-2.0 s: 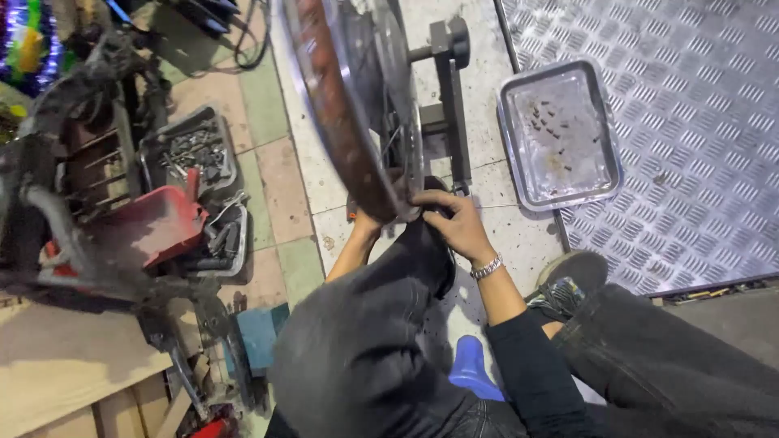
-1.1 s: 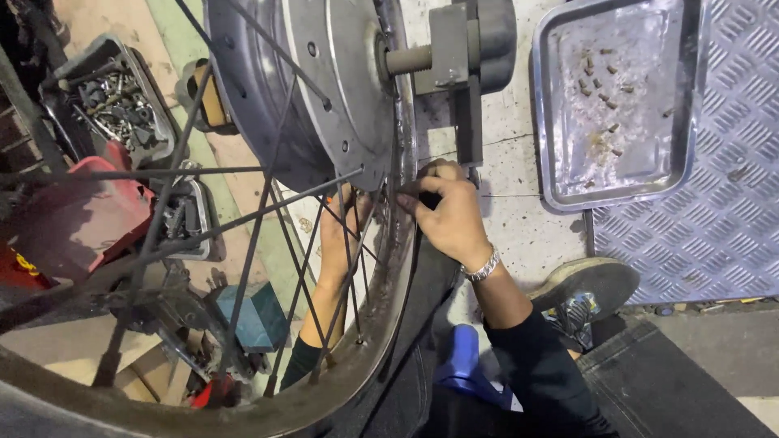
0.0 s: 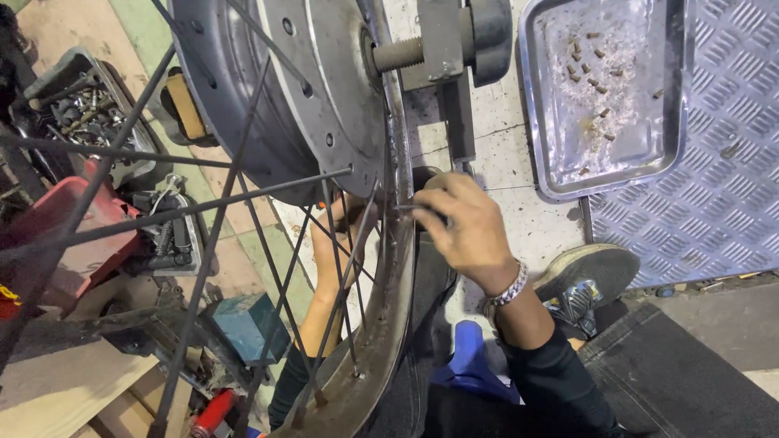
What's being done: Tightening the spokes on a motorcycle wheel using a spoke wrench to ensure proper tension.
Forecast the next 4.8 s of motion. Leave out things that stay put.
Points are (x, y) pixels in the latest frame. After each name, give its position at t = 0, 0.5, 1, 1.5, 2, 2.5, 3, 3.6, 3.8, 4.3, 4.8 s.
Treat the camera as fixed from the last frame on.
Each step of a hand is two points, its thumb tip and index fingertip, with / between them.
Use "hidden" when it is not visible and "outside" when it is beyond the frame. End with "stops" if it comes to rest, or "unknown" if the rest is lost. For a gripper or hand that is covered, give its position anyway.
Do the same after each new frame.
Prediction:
small silver spoke wrench: (408, 208) (422, 198) (418, 200) (414, 207) (416, 201) (419, 212) (419, 244) (417, 220) (419, 219) (412, 206) (407, 209)
left hand: (374, 202)/(379, 198) (375, 206)/(381, 194) (377, 205)/(380, 188) (385, 207)/(383, 199) (388, 206)/(389, 200) (398, 234)/(397, 232) (375, 246)/(376, 222) (394, 224)/(389, 218) (391, 223)/(387, 215) (394, 218)/(391, 215) (391, 224)/(393, 221)
right hand: (418, 208)/(414, 200) (435, 194)/(429, 183) (428, 194)/(419, 169) (427, 194)/(419, 176) (421, 177)/(417, 176) (424, 202)/(428, 209) (436, 238)/(428, 223) (438, 210)/(424, 195) (445, 210)/(427, 202) (429, 192)/(420, 181) (426, 195)/(419, 181)

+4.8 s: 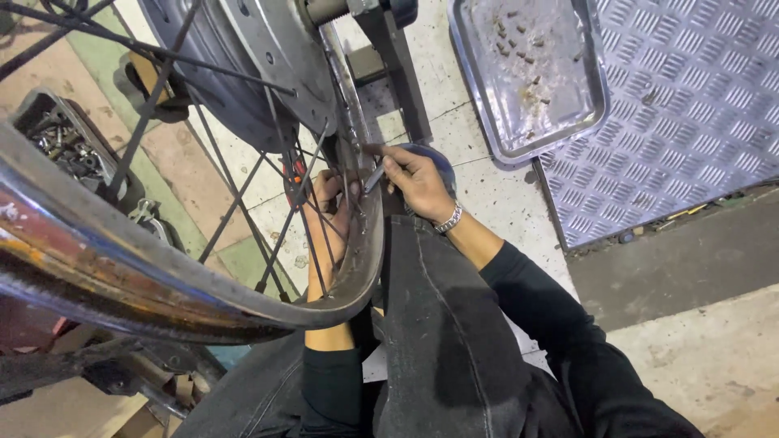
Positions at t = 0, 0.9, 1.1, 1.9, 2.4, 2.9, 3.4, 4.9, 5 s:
small silver spoke wrench: (375, 178) (384, 171) (382, 172) (372, 168) (396, 177) (386, 166) (368, 195) (384, 170) (384, 169)
right hand: (389, 160)/(382, 152) (403, 155)/(390, 159) (400, 154)/(388, 158) (388, 153)/(379, 146) (389, 180)/(386, 175) (405, 149)/(394, 150) (373, 198)/(369, 194) (400, 163)/(393, 155) (400, 159)/(393, 151)

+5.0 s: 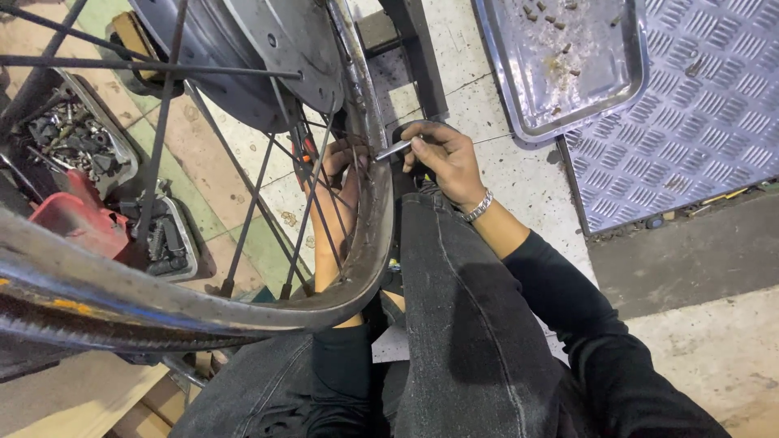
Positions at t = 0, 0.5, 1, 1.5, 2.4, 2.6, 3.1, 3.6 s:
small silver spoke wrench: (394, 150) (393, 148) (391, 148) (381, 173) (390, 147) (380, 176) (394, 148) (392, 149)
right hand: (412, 139)/(404, 131) (412, 134)/(405, 129) (405, 136)/(398, 127) (391, 172)/(382, 169) (406, 134)/(396, 132) (385, 183)/(381, 175) (417, 134)/(406, 136) (408, 135)/(398, 133)

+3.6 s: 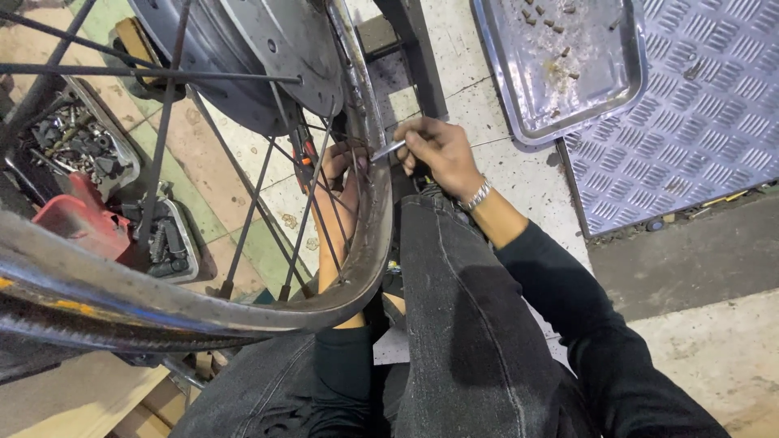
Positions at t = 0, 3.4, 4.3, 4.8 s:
small silver spoke wrench: (389, 150) (383, 144) (367, 145) (389, 150)
left hand: (360, 153)/(363, 148) (311, 317)/(308, 265) (328, 327)/(307, 265) (303, 315)/(319, 259)
right hand: (406, 135)/(396, 133) (394, 130)/(391, 146) (382, 139)/(377, 134) (396, 140)/(398, 144)

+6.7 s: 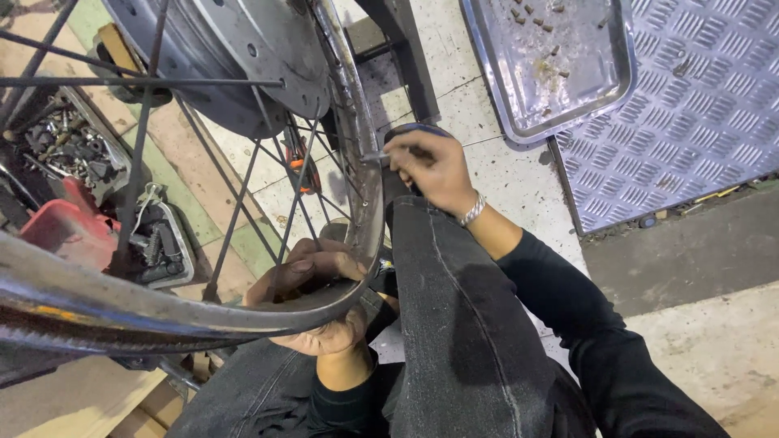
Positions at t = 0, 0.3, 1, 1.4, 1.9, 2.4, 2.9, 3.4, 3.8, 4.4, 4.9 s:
small silver spoke wrench: (377, 157) (370, 174) (381, 148) (375, 179) (382, 151) (381, 151) (377, 146) (387, 148) (380, 150) (386, 153) (379, 148)
left hand: (313, 328)/(286, 274) (301, 326)/(303, 267) (299, 332)/(305, 271) (296, 327)/(301, 273) (299, 327)/(308, 268) (298, 324)/(304, 266) (292, 329)/(302, 268) (301, 327)/(302, 268) stops
right hand: (388, 158)/(382, 151) (378, 175)/(373, 170) (397, 130)/(385, 136) (372, 175)/(367, 168) (401, 134)/(387, 138) (397, 136)/(385, 137) (391, 132)/(380, 126) (390, 146)/(381, 146) (399, 136)/(385, 135) (397, 147)/(389, 143) (395, 134)/(382, 136)

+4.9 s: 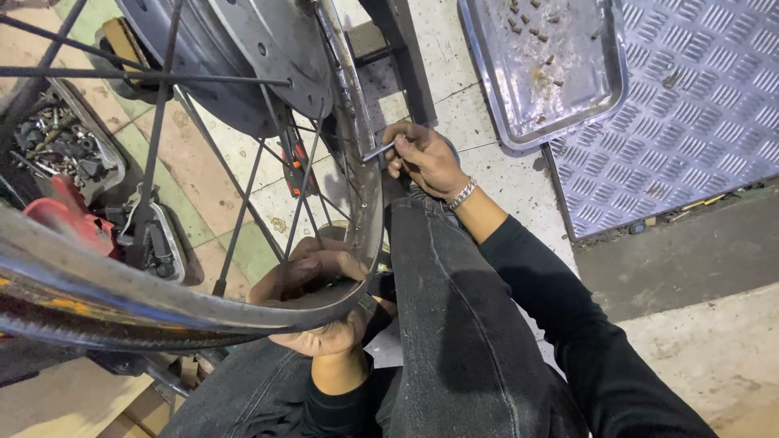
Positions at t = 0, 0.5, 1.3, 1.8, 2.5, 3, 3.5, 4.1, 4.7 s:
small silver spoke wrench: (380, 151) (382, 153) (378, 177) (405, 155) (400, 185) (402, 183) (402, 184) (396, 176) hidden
left hand: (306, 329)/(311, 265) (310, 324)/(314, 264) (307, 321)/(313, 262) (252, 295)/(242, 240) (374, 156)/(361, 149) (367, 148)/(362, 145) (377, 155)/(363, 154) (377, 160)/(363, 160) (270, 293)/(279, 280)
right hand: (396, 138)/(383, 139) (392, 155)/(383, 150) (380, 172)/(375, 167) (423, 138)/(416, 139) (385, 160)/(377, 166) (385, 154)/(375, 162) (384, 158)/(381, 170) (374, 183)/(375, 173) (340, 318)/(303, 291)

